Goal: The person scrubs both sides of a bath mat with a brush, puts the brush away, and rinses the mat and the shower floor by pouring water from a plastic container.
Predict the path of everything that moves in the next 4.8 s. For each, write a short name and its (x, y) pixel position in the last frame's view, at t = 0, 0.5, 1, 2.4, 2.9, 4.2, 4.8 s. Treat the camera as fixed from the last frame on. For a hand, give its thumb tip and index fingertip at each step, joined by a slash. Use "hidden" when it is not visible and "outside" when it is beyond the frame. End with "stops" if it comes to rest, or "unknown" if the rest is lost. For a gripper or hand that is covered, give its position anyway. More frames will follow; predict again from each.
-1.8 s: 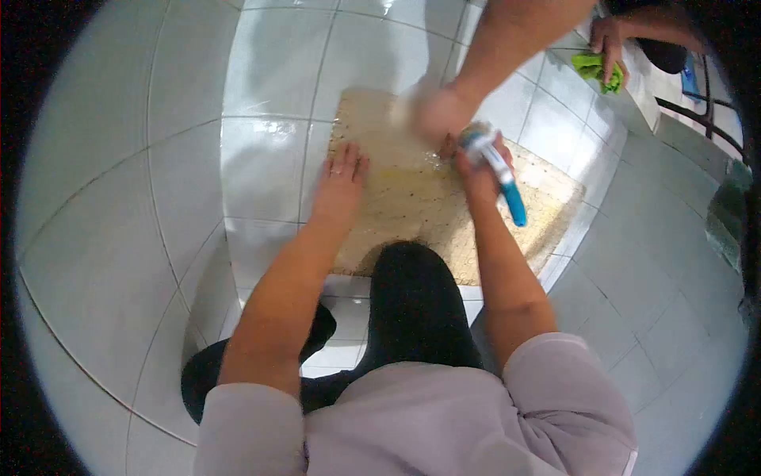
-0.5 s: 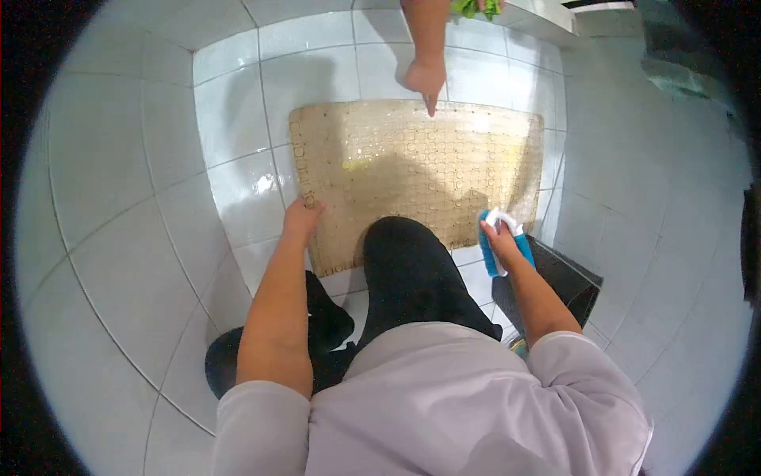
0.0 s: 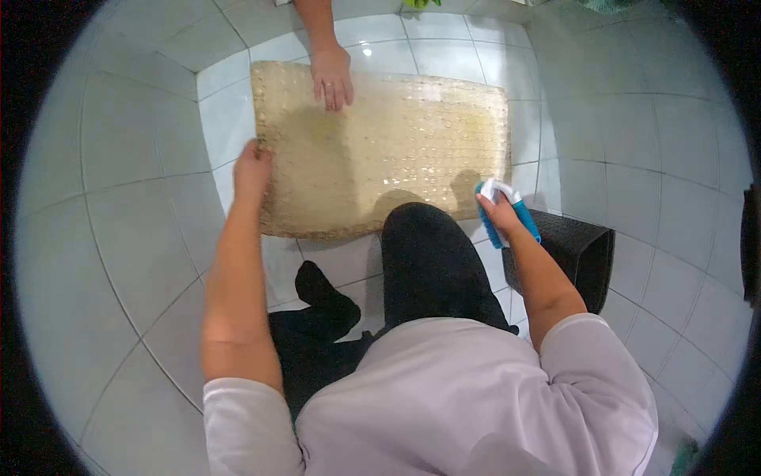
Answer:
beige rubber bath mat: (386, 152) (413, 159) (387, 161) stops
blue and white scrub brush: (504, 208) (495, 176) (499, 170) (508, 130) (513, 199) (515, 159) (486, 207)
left hand: (268, 148)/(260, 146) (301, 166)/(298, 161) (306, 199)/(285, 164) (356, 183)/(328, 138) (377, 159)/(366, 111) stops
right hand: (476, 193)/(491, 185) (473, 180)/(489, 151) (476, 156)/(501, 145) (483, 119)/(499, 121) (502, 161)/(517, 167) (488, 142)/(503, 140) (486, 187)/(505, 180)

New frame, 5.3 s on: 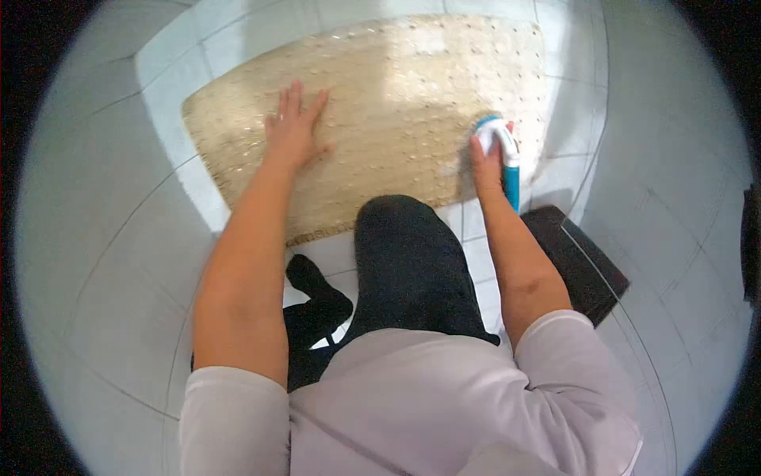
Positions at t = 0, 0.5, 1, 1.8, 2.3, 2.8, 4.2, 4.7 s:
blue and white scrub brush: (502, 152) (501, 152) (492, 151) (430, 217) (372, 238) (329, 243) (492, 231) (385, 234)
left hand: (322, 152)/(321, 91) (276, 233)/(257, 199) (258, 237)/(252, 208) (255, 230)/(255, 204) (243, 235)/(247, 213) (238, 231)/(249, 213) (244, 233)/(246, 206) (243, 234)/(244, 208)
right hand: (470, 135)/(511, 123) (471, 134)/(510, 118) (459, 137)/(495, 118) (400, 216)/(407, 192) (360, 243)/(338, 226) (321, 249)/(294, 236) (448, 208)/(475, 190) (374, 230)/(389, 199)

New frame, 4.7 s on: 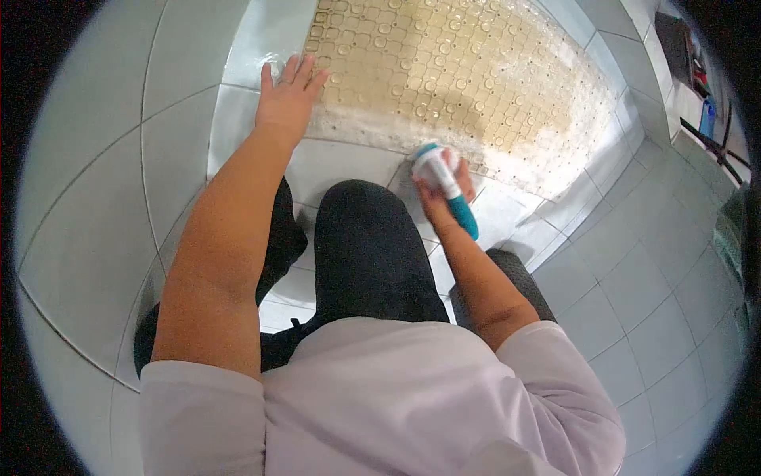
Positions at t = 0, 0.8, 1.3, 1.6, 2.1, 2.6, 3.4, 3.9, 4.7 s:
blue and white scrub brush: (442, 181) (428, 40) (340, 80) outside (353, 4) (356, 70) outside outside (582, 55)
left hand: (298, 93)/(321, 67) (302, 125)/(312, 101) (313, 151)/(322, 123) (314, 150)/(321, 125) (311, 152)/(322, 127) (313, 150)/(323, 125) (329, 112)/(339, 86) (338, 103)/(350, 80) (337, 105)/(349, 83)
right hand: (431, 173)/(467, 149) (379, 60)/(401, 21) (320, 64)/(310, 32) outside (330, 9)/outside (335, 54)/(327, 14) outside outside (528, 5)/(531, 13)

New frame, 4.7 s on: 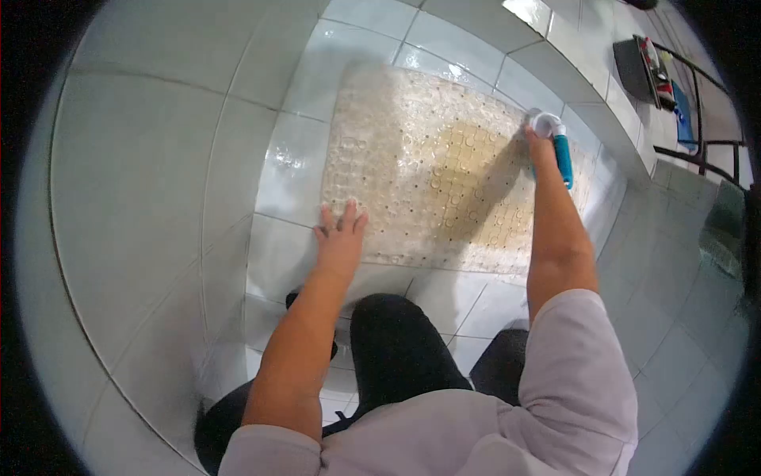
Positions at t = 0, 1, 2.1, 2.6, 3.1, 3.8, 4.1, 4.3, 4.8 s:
beige rubber bath mat: (458, 176) (458, 176) (741, 256) (501, 193) (475, 174) stops
blue and white scrub brush: (554, 140) (547, 235) (532, 179) (583, 245) (600, 272) (555, 267) (499, 222) (504, 215) (471, 244)
right hand: (502, 107)/(506, 110) (527, 214)/(542, 213) (569, 143)/(490, 87) (551, 238)/(518, 219) (602, 255)/(602, 239) (544, 246)/(562, 238) (471, 216)/(504, 185) (477, 210)/(505, 180) (441, 250)/(454, 206)

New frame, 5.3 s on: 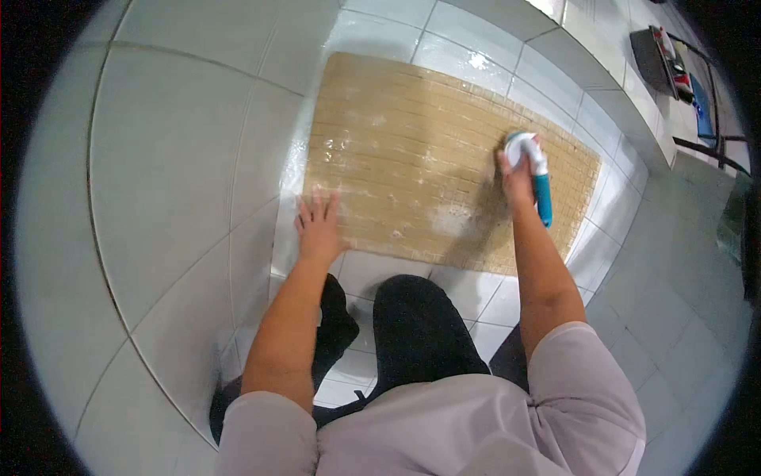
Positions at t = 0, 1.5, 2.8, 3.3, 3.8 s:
blue and white scrub brush: (531, 169) (331, 157) (415, 177) (533, 255) (571, 263)
left hand: (344, 233)/(326, 185) (330, 237)/(297, 214) (321, 203)/(309, 179) (351, 221)/(339, 175) (392, 207)/(390, 150)
right hand: (492, 155)/(523, 136) (309, 152)/(313, 113) (405, 178)/(414, 159) (493, 242)/(498, 233) (558, 235)/(567, 237)

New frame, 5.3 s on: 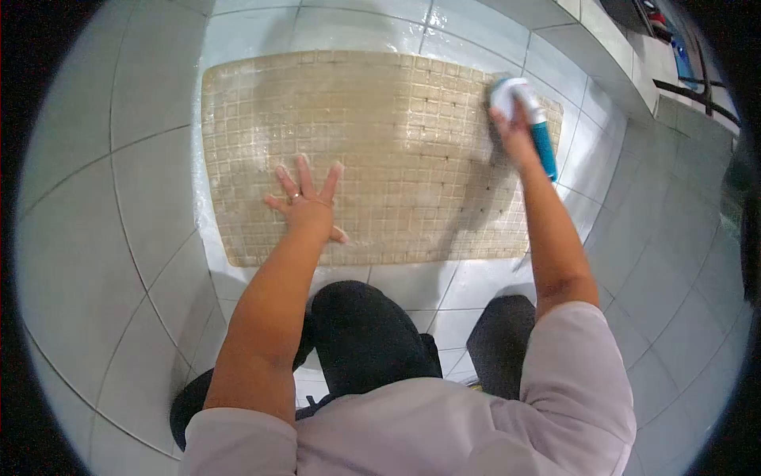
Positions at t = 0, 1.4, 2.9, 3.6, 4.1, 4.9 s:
blue and white scrub brush: (527, 117) (319, 200) (327, 355) (405, 317) (438, 366) (474, 419)
right hand: (511, 101)/(537, 91) (320, 184)/(333, 153) outside/(386, 443) (410, 412)/(404, 417) (460, 398)/(464, 395) (411, 426)/(405, 418)

